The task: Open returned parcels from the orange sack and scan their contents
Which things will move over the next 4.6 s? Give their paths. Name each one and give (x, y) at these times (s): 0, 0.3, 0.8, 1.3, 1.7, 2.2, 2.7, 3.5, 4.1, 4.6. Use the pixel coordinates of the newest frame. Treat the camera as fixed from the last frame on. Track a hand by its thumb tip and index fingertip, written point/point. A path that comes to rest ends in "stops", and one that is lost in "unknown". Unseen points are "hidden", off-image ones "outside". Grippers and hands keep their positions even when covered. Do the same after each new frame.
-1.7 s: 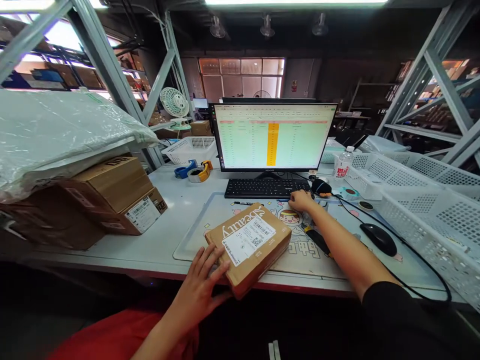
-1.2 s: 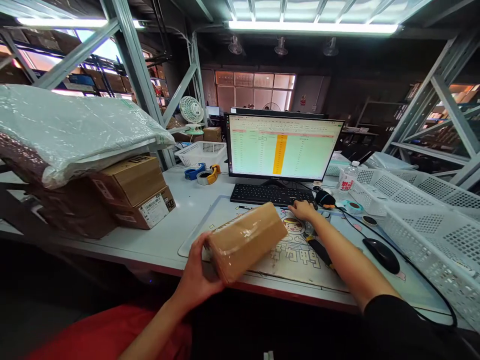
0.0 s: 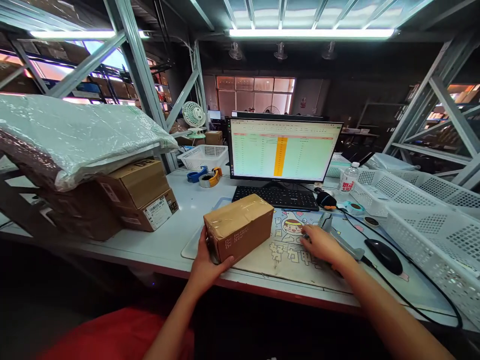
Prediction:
brown cardboard parcel with white lettering: (239, 228) (242, 227) (245, 237) (252, 238) (253, 236) (251, 235) (256, 238) (257, 253) (254, 246) (255, 243)
black and yellow utility knife: (309, 239) (320, 246) (296, 231) (288, 251) (316, 238) (307, 230) (327, 257) (235, 222) (329, 245) (322, 257)
left hand: (231, 255)/(202, 226) (232, 257)/(203, 224) (242, 264)/(250, 219) (244, 257)/(254, 218) (234, 263)/(211, 220) (237, 256)/(221, 224) (238, 256)/(222, 224) (234, 268)/(230, 225) (247, 257)/(232, 223) (262, 247)/(254, 238)
right hand: (299, 230)/(299, 227) (323, 252)/(319, 241) (296, 243)/(288, 214) (296, 269)/(283, 237) (309, 231)/(302, 214) (291, 218)/(281, 209) (305, 245)/(295, 235) (240, 224)/(240, 225) (326, 249)/(322, 240) (261, 222)/(259, 211)

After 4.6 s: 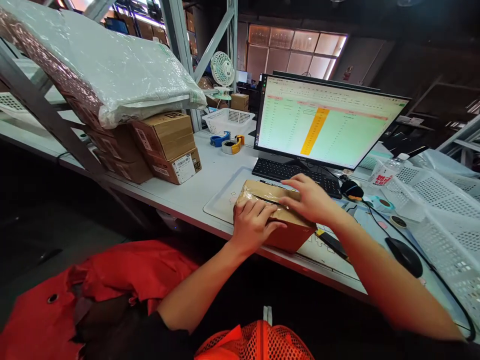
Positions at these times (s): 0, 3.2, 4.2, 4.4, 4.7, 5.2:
gray handheld barcode scanner: (350, 211) (350, 211) (359, 206) (341, 207) (351, 208) (358, 221)
white and pink product box: hidden (271, 193) (282, 243) (283, 235) (263, 203) (262, 202)
left hand: (282, 220)/(276, 210) (270, 208)/(252, 185) (258, 250)/(270, 248) (260, 240)/(264, 219) (256, 215)/(241, 195) (255, 214)/(241, 198)
right hand: (285, 197)/(284, 185) outside/(477, 337) (355, 219)/(359, 216) (339, 215)/(341, 208) (344, 215)/(352, 208) (312, 193)/(311, 192)

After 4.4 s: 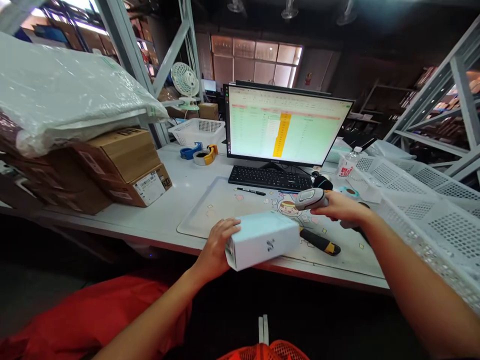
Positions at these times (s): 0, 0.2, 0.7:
gray handheld barcode scanner: (313, 201) (323, 200) (331, 211)
white and pink product box: (263, 240) (241, 211) (240, 210)
left hand: (241, 249)/(240, 227) (234, 225)/(217, 206) (233, 223)/(217, 209)
right hand: (312, 209)/(313, 203) (318, 208)/(324, 200) (288, 192)/(288, 191)

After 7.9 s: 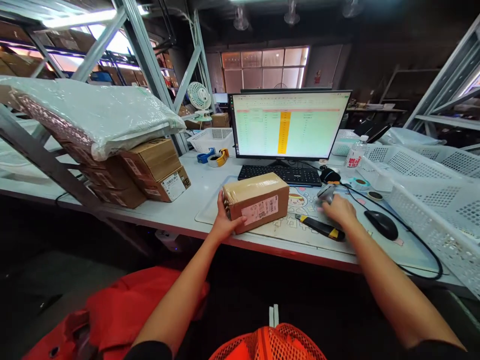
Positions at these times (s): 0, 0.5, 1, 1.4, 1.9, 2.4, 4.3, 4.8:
gray handheld barcode scanner: (329, 196) (320, 238) (328, 204) (328, 204) (329, 204) (331, 204) hidden hidden
taped brown cardboard parcel with side label: (256, 202) (255, 201) (242, 194) (241, 193) (240, 194) (242, 194) hidden hidden
left hand: (247, 216)/(221, 187) (246, 217)/(222, 190) (243, 211)/(212, 192) stops
right hand: (325, 204)/(332, 202) (323, 245)/(317, 235) (326, 209)/(331, 204) stops

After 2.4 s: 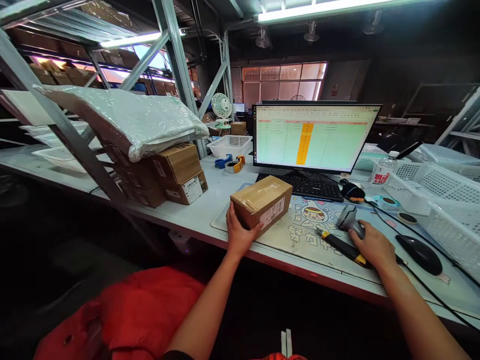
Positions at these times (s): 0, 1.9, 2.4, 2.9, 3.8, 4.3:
taped brown cardboard parcel with side label: (262, 204) hidden hidden (274, 203) (266, 208) (268, 207)

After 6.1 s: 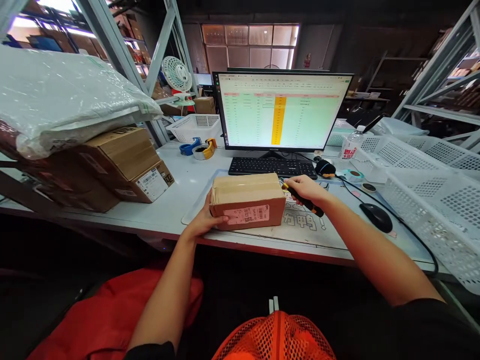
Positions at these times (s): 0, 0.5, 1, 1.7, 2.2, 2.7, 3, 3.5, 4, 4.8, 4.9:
black and yellow utility knife: (303, 199) (314, 222) (304, 214) (277, 197) (283, 217) (224, 176) (227, 179) (305, 205) (223, 174) (287, 208) (297, 216)
taped brown cardboard parcel with side label: (248, 201) (249, 202) (209, 205) (216, 204) (229, 208) (232, 209) (228, 210) (219, 207) (227, 207) stops
left hand: (230, 216)/(219, 185) (233, 216)/(217, 186) (225, 244)/(202, 230) (193, 218)/(202, 202) (205, 221)/(208, 199) (207, 221)/(197, 186) (201, 210)/(201, 196) (203, 212)/(180, 185) (235, 205)/(227, 201) (234, 206)/(227, 207) (234, 207)/(226, 209)
right hand: (281, 178)/(288, 191) (291, 196)/(294, 208) (285, 203)/(288, 200) (253, 192)/(259, 194) (255, 206)/(261, 206) (224, 180)/(218, 178) (209, 190)/(207, 191) (302, 203)/(299, 198) (200, 184)/(203, 185) (284, 204)/(282, 199) (277, 194)/(276, 190)

